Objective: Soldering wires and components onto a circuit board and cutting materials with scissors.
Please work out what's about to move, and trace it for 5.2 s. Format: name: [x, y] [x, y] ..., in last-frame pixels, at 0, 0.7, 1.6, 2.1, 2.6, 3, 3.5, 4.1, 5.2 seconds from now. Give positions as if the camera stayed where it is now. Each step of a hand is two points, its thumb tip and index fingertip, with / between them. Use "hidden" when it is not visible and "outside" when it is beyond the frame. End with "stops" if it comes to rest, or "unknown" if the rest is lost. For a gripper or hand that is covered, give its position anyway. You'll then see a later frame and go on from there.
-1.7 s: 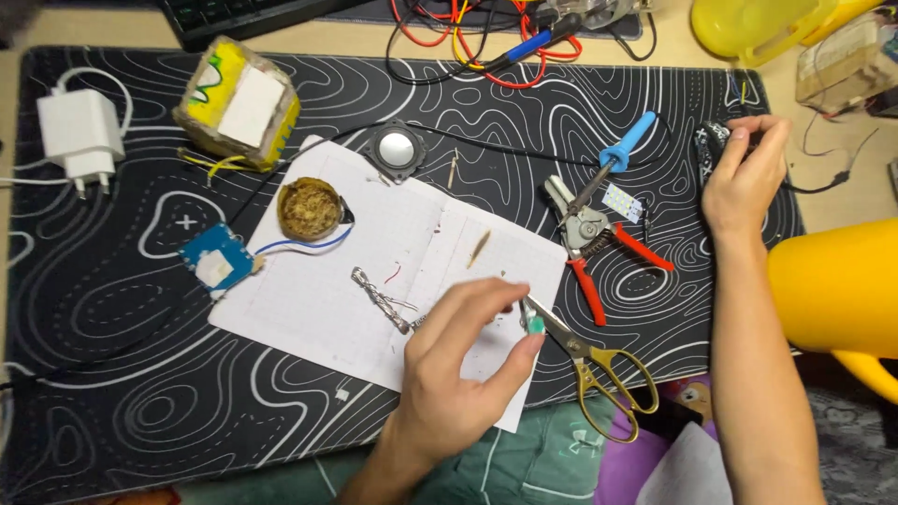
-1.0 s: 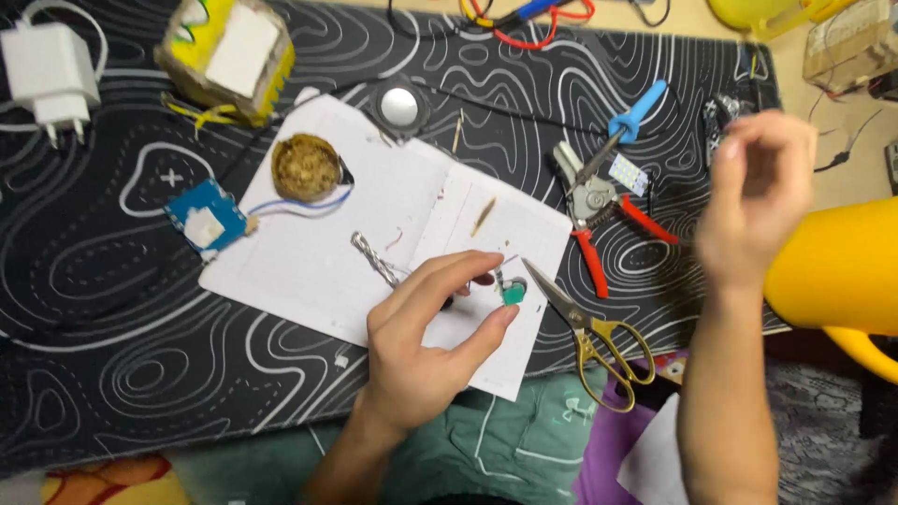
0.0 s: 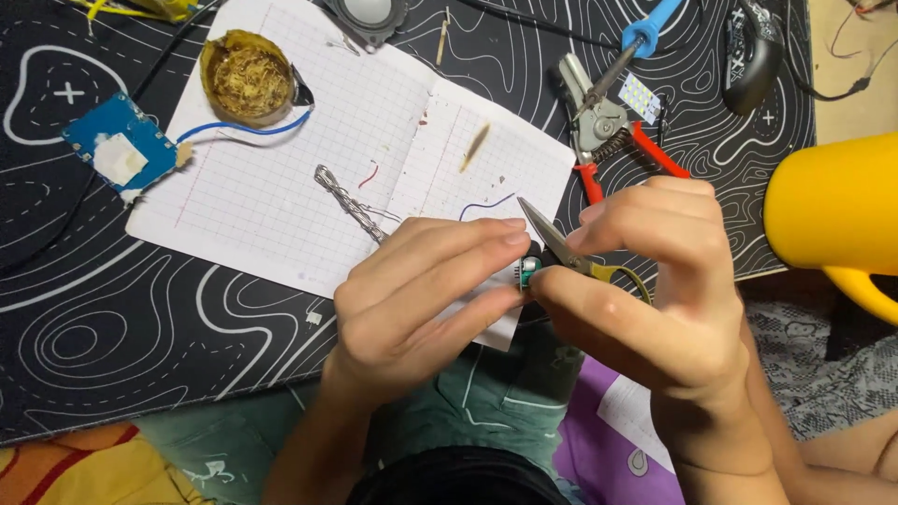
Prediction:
small green circuit board with black knob: [528, 271] [536, 273] [527, 275] [531, 278] [536, 271] [255, 347] [473, 261] [484, 298] [398, 196]
left hand: [524, 280]/[513, 240] [527, 288]/[516, 250] [533, 281]/[514, 240] [547, 293]/[530, 251] [529, 288]/[511, 244] [290, 345]/[222, 316] [495, 282]/[463, 227] [475, 328]/[493, 256] [375, 216]/[404, 161]
right hand: [537, 286]/[542, 276] [542, 294]/[542, 293] [550, 284]/[546, 266] [561, 285]/[556, 268] [551, 294]/[556, 276] [324, 336]/[318, 314] [519, 278]/[531, 260] [597, 318]/[632, 313] [474, 311]/[473, 290]

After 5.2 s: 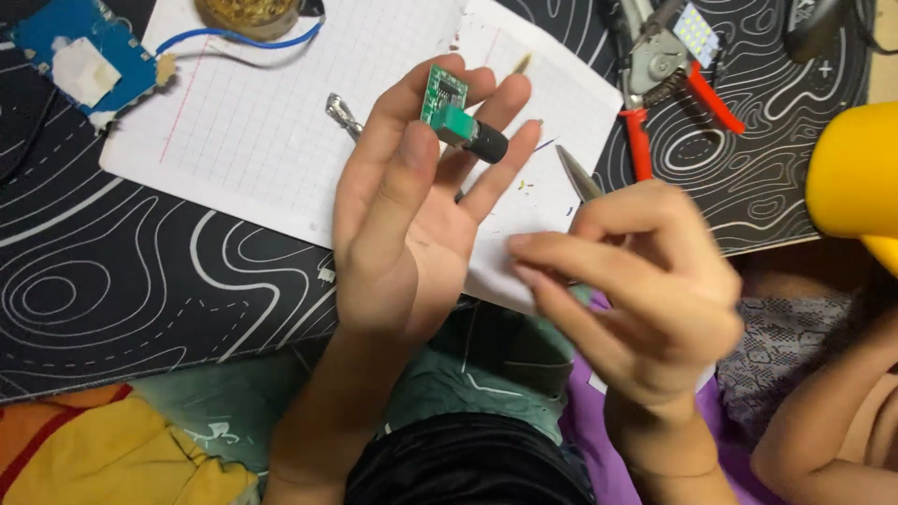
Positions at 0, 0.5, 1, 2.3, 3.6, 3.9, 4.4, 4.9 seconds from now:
small green circuit board with black knob: [452, 115] [450, 133] [426, 143] [539, 222] [565, 163] [565, 99] outside outside
left hand: [427, 137]/[457, 72] [432, 163]/[452, 84] [409, 182]/[430, 87] [550, 259]/[500, 215] [580, 199]/[566, 180] [569, 116]/[579, 30] outside outside
right hand: [530, 258]/[531, 235] [445, 247]/[447, 231] [493, 272]/[500, 259] [617, 263]/[606, 236] [595, 155]/[604, 144] [596, 70]/[599, 60] outside outside

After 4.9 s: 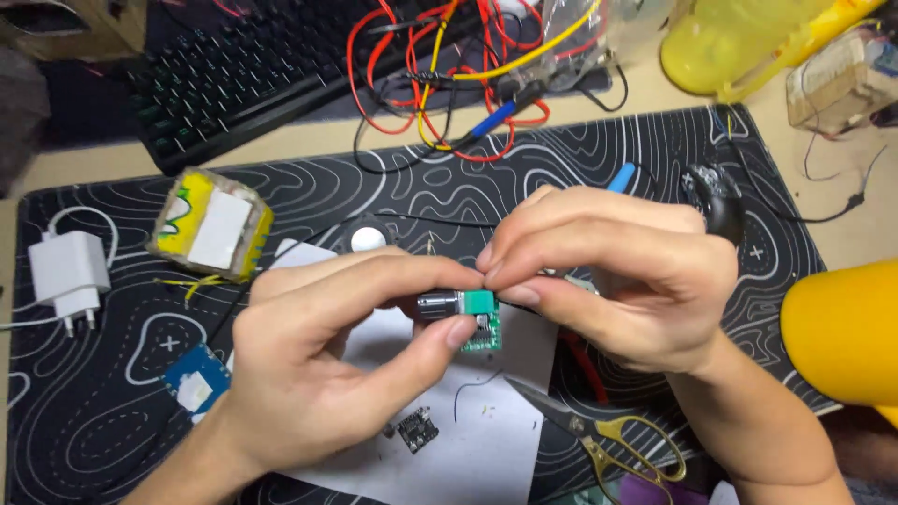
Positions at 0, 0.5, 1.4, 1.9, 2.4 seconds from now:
small green circuit board with black knob: [476, 314] [461, 315] [463, 312] [458, 302] [459, 288]
left hand: [472, 324]/[474, 284] [453, 318]/[457, 284] [459, 312]/[458, 282] [452, 302]/[454, 273] [446, 291]/[457, 254]
right hand: [513, 286]/[503, 268] [509, 280]/[496, 274] [501, 279]/[492, 270] [490, 275]/[488, 265] [486, 260]/[484, 254]

